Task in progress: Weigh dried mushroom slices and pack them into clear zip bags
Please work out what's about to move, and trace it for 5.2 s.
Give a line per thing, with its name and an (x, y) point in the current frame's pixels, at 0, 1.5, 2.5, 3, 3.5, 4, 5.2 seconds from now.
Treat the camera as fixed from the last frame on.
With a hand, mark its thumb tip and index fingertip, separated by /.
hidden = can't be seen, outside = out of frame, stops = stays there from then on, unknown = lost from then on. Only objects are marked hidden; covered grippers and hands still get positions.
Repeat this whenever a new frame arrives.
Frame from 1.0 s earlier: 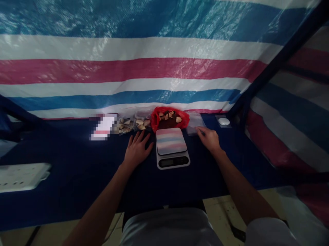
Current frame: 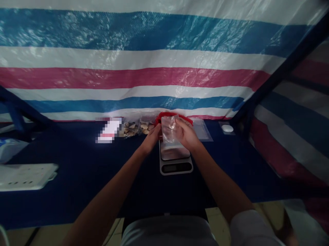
clear zip bag: (170, 131) (163, 124) (156, 132) (156, 134) (154, 135) (157, 133) (159, 131)
left hand: (163, 123)/(169, 127) (160, 123)/(159, 111) (154, 127)/(156, 118) (160, 119)/(160, 128) (163, 123)/(162, 129) (158, 126)/(154, 132) (167, 130)/(162, 119)
right hand: (174, 119)/(170, 120) (168, 114)/(169, 114) (167, 122)/(166, 123) (164, 125)/(163, 126) (163, 126)/(162, 127) (168, 128)/(167, 128) (174, 121)/(173, 122)

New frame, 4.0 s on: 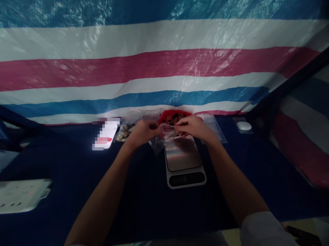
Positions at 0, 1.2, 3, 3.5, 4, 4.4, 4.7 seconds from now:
clear zip bag: (161, 137) (163, 134) (167, 131) (171, 131) (170, 132) (171, 132) (173, 131)
dried mushroom slice: hidden hidden (183, 124) (175, 123) (172, 126) hidden hidden
left hand: (163, 128)/(158, 136) (173, 132)/(166, 119) (175, 132)/(171, 116) (179, 133)/(175, 117) (179, 133)/(174, 117) (179, 134)/(174, 116) (181, 136)/(175, 117)
right hand: (174, 130)/(174, 131) (181, 121)/(180, 122) (182, 124)/(182, 124) (176, 123)/(175, 121) (175, 126)/(170, 124) (178, 123)/(174, 122) (177, 122)/(175, 123)

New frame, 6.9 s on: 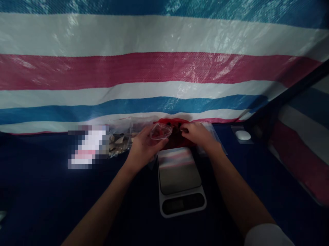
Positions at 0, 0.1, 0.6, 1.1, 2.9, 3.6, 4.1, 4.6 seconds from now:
clear zip bag: (158, 139) (158, 139) (159, 139) (167, 143) (156, 142) (158, 143) (163, 145) (161, 145)
dried mushroom slice: hidden hidden hidden hidden (177, 130) (175, 131) (166, 139) hidden
left hand: (167, 139)/(162, 126) (167, 139)/(162, 126) (167, 140)/(163, 127) (174, 148)/(173, 133) (165, 143)/(163, 130) (167, 145)/(163, 131) (174, 152)/(173, 135) (171, 149)/(169, 132)
right hand: (184, 132)/(180, 131) (184, 132)/(180, 131) (183, 131)/(179, 131) (178, 134)/(173, 133) (181, 131)/(176, 129) (181, 128)/(176, 126) (171, 139)/(164, 141) (173, 136)/(167, 134)

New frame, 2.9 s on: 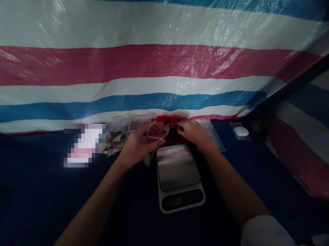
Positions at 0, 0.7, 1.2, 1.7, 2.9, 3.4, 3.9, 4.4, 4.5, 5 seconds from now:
clear zip bag: (154, 140) (157, 140) (161, 142) (160, 142) (152, 140) (154, 141) (160, 142) (161, 144) (160, 144) (158, 145)
dried mushroom slice: (176, 127) (173, 128) (165, 137) hidden hidden hidden hidden hidden hidden hidden
dried mushroom slice: hidden hidden hidden hidden (173, 127) (173, 130) (170, 129) (162, 140) (161, 140) hidden
left hand: (164, 141)/(161, 128) (166, 142)/(162, 129) (172, 149)/(172, 132) (170, 147)/(168, 130) (162, 139)/(160, 127) (164, 141)/(162, 128) (168, 146)/(167, 129) (172, 149)/(170, 131) (171, 149)/(169, 131) (170, 149)/(168, 127)
right hand: (179, 128)/(174, 126) (180, 125)/(175, 123) (170, 137)/(162, 138) (171, 134)/(165, 131) (178, 129)/(174, 127) (174, 131)/(171, 130) (175, 131)/(172, 130) (167, 141)/(163, 146) (166, 142)/(162, 146) (163, 143)/(161, 145)

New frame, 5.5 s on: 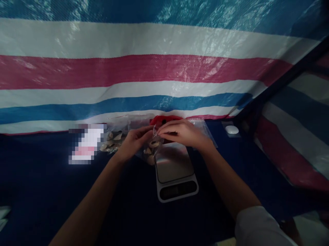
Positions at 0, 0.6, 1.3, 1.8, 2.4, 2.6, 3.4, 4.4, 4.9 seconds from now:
clear zip bag: (153, 145) (151, 145) (158, 153) (175, 155) (176, 154) (175, 151) (175, 151) (175, 151) (177, 155)
left hand: (156, 131)/(158, 129) (156, 128)/(154, 130) (161, 139)/(160, 139) (165, 165)/(164, 150) (157, 162)/(157, 149) (150, 165)/(149, 152) (150, 167)/(149, 153) (150, 167)/(149, 153) (165, 165)/(168, 152)
right hand: (160, 135)/(157, 138) (158, 141)/(158, 142) (168, 145)/(166, 143) (189, 149)/(188, 146) (202, 145)/(198, 144) (199, 151)/(195, 148) (196, 157)/(192, 148) (200, 155)/(194, 146) (194, 152)/(192, 145)

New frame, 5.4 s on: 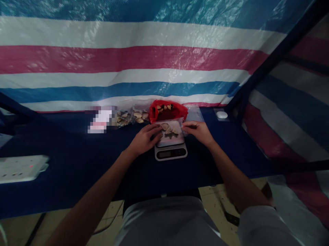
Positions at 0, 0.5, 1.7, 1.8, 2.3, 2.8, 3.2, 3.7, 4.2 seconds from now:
left hand: (161, 135)/(164, 129) (169, 113)/(170, 113) (160, 113)/(159, 116) (159, 114)/(158, 117) (158, 116)/(157, 119) (157, 117)/(156, 119) (157, 118)/(156, 120) (159, 118)/(158, 119) (161, 119)/(160, 120)
right hand: (182, 129)/(182, 126) (178, 114)/(174, 113) (173, 112)/(173, 114) (173, 113)/(173, 115) (172, 113)/(174, 117) (174, 113)/(175, 116) (172, 114)/(171, 118) (169, 116)/(169, 118) (169, 117)/(169, 119)

